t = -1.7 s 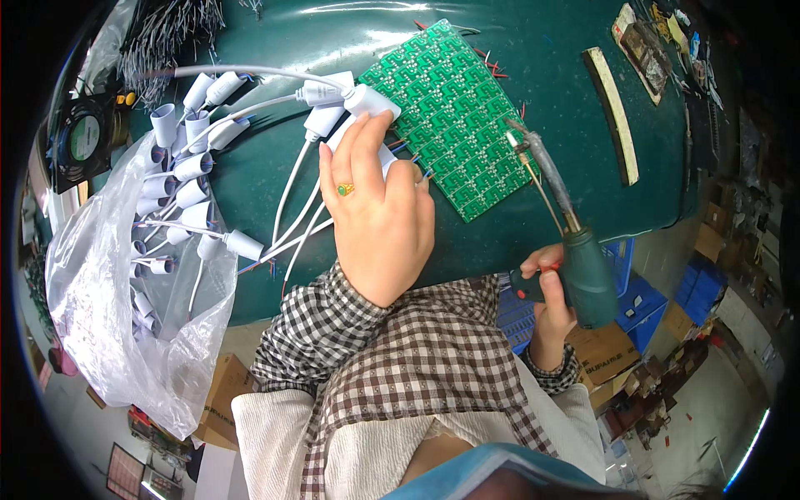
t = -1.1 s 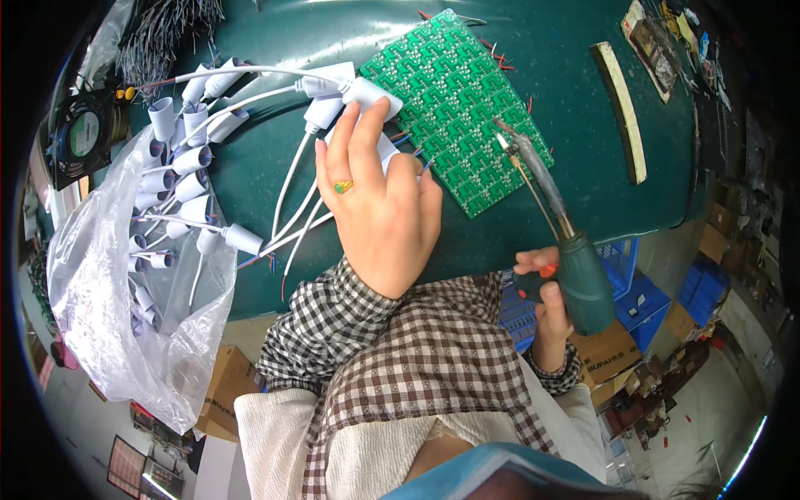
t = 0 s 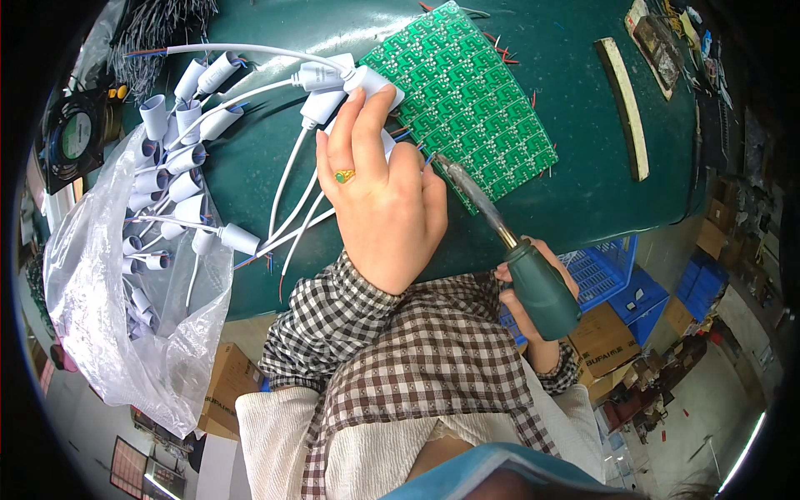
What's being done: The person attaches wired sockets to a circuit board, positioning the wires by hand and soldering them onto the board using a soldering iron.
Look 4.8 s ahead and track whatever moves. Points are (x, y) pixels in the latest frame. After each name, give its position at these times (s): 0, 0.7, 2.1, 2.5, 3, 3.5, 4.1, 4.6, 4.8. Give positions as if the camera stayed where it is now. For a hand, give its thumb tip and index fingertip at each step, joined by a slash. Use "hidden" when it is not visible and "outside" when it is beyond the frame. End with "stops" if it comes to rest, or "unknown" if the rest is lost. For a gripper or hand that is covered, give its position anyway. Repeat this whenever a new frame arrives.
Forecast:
soldering iron with green handle: (526, 264) (535, 267) (547, 263) (540, 264) (538, 265) (537, 266) (545, 265) (537, 267) (537, 267)
right hand: (483, 293)/(514, 247) (490, 297)/(523, 246) (505, 295)/(530, 234) (497, 298)/(526, 239) (494, 301)/(522, 244) (494, 299)/(522, 243) (501, 299)/(527, 237) (496, 301)/(526, 243) (492, 302)/(525, 245)

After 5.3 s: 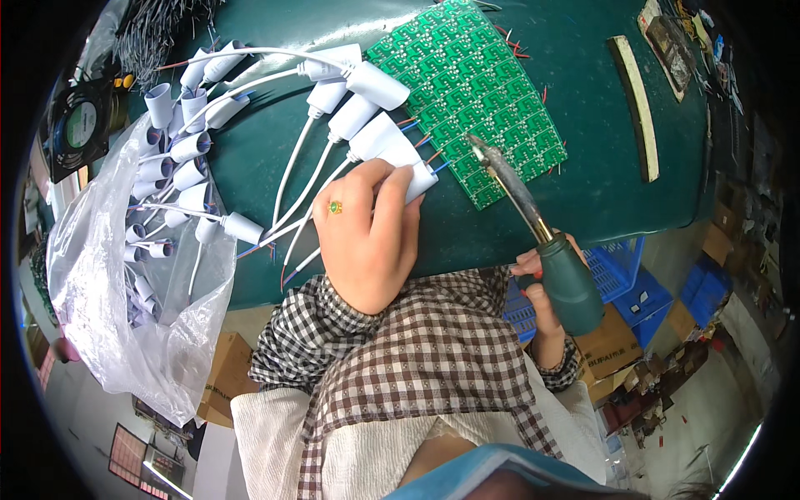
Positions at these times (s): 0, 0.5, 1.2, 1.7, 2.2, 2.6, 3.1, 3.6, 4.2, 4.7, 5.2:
soldering iron with green handle: (559, 257) (563, 258) (568, 254) (567, 257) (567, 259) (559, 260) (538, 261) stops
white wired socket: (418, 180) (395, 153) (413, 150) (403, 162) (405, 171) (424, 173) stops
left hand: (407, 204)/(407, 167) (390, 182)/(427, 143) (380, 188)/(399, 147) (419, 181)/(436, 154) (429, 178)/(433, 163) (429, 167)/(427, 158) (426, 168)/(425, 160) unknown
right hand: (506, 285)/(536, 231) (514, 281)/(542, 229) (520, 280)/(544, 228) (518, 283)/(545, 232) (516, 280)/(544, 231) (510, 286)/(536, 235) (497, 294)/(524, 243) (499, 281)/(530, 233) (495, 286)/(531, 230) stops

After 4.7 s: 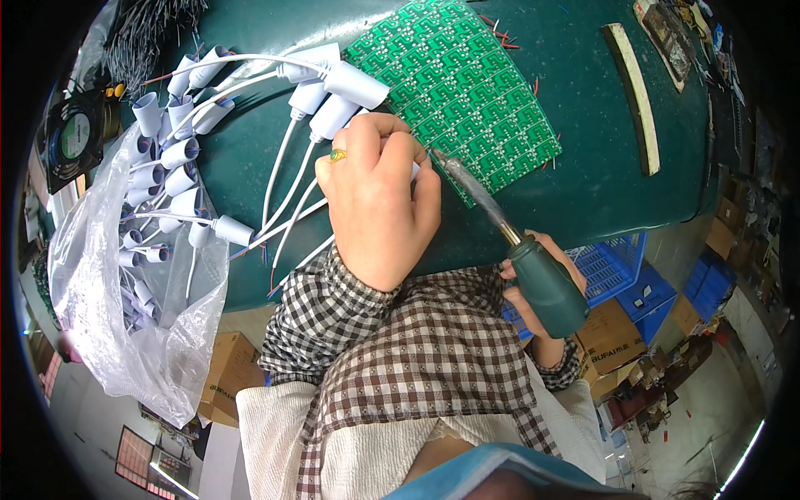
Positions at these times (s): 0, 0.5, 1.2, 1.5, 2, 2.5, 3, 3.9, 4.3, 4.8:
soldering iron with green handle: (530, 259) (536, 259) (531, 256) (545, 258) (549, 257) (553, 255) (562, 255) (612, 237) (615, 246) (616, 253)
white wired socket: (232, 230) (232, 230) (232, 230) (232, 230) (232, 230) (232, 230) (232, 230) (242, 227) (234, 180) (259, 240)
left hand: (417, 168)/(415, 159) (419, 169)/(415, 158) (417, 166)/(415, 158) (418, 167)/(415, 158) (417, 166)/(415, 158) (418, 166)/(414, 157) (419, 165)/(416, 155) (245, 223)/(213, 217) (232, 204)/(202, 179) (271, 216)/(243, 187)
right hand: (491, 285)/(528, 227) (496, 288)/(534, 226) (488, 289)/(521, 236) (502, 290)/(526, 237) (501, 293)/(530, 236) (505, 291)/(533, 232) (510, 286)/(536, 231) (583, 265)/(578, 239) (582, 274)/(579, 244) (587, 278)/(576, 248)

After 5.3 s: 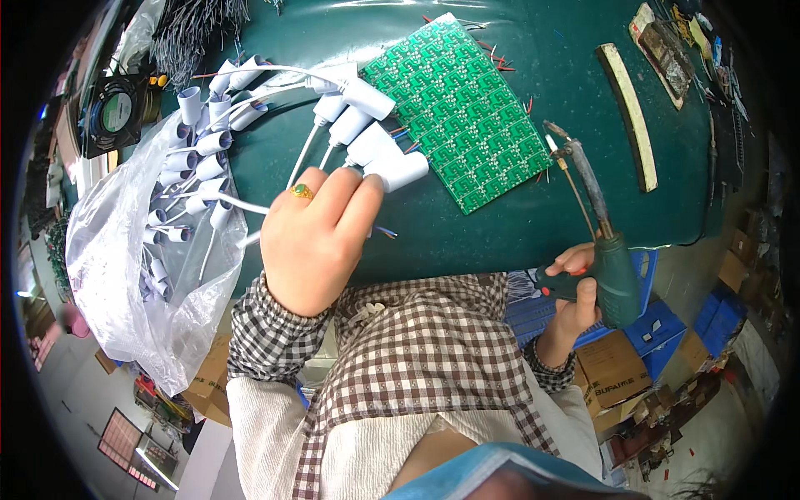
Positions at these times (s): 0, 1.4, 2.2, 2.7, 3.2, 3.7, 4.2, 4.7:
soldering iron with green handle: (612, 257) (556, 239) (556, 251) (569, 271) (555, 282) (537, 286) (533, 282) (539, 287)
white wired socket: (368, 229) (453, 265) (420, 221) (425, 189) (427, 190) hidden hidden hidden
left hand: (354, 208)/(368, 184) (474, 267)/(471, 250) (433, 216)/(430, 206) (428, 191)/(426, 183) (432, 182)/(423, 176) stops
right hand: (584, 284)/(576, 256) (487, 252)/(514, 210) (488, 255)/(506, 246) (517, 283)/(539, 262) (508, 305)/(538, 255) (489, 317)/(521, 269) stops

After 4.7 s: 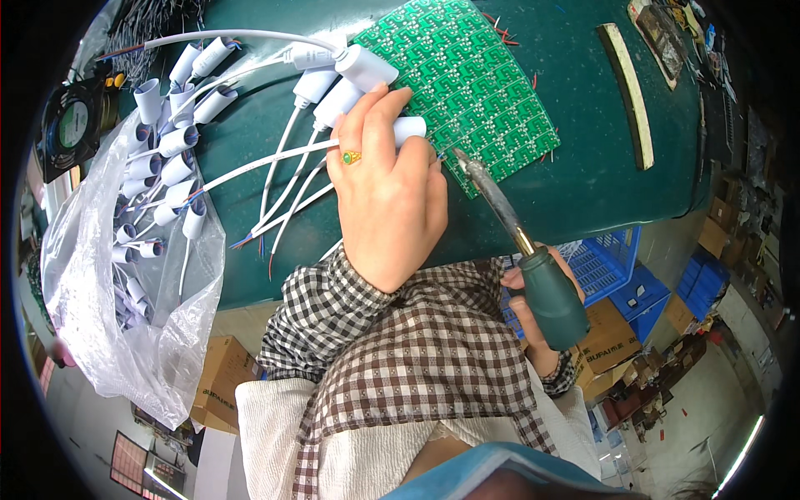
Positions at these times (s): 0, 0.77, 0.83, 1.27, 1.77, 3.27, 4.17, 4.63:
left hand: (427, 167)/(418, 159) (426, 166)/(417, 158) (425, 166)/(420, 158) (424, 165)/(422, 158) (424, 165)/(419, 157) (422, 194)/(437, 166) (422, 172)/(423, 165) (425, 166)/(422, 159)
right hand: (493, 299)/(522, 251) (486, 297)/(515, 249) (485, 297)/(514, 250) (495, 301)/(521, 251) (498, 296)/(525, 244) (502, 297)/(535, 238) (501, 296)/(529, 243) (495, 301)/(520, 250)

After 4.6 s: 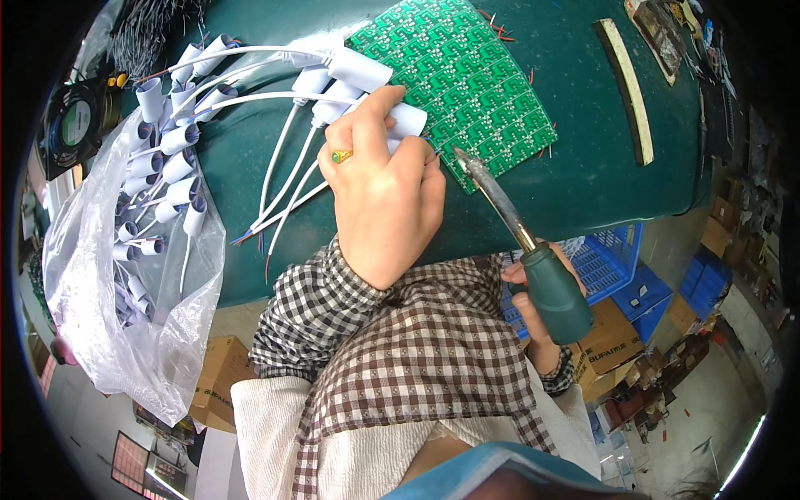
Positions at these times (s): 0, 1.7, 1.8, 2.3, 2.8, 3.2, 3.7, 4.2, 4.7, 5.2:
soldering iron with green handle: (542, 264) (533, 265) (532, 265) (531, 266) (541, 266) (542, 264) (558, 258) (579, 253) (599, 254) (625, 261)
right hand: (496, 299)/(521, 248) (491, 295)/(524, 247) (490, 295)/(523, 247) (489, 295)/(520, 248) (494, 296)/(517, 253) (494, 296)/(524, 248) (510, 286)/(526, 248) (544, 278)/(536, 260) (567, 279)/(558, 251) (594, 287)/(591, 247)

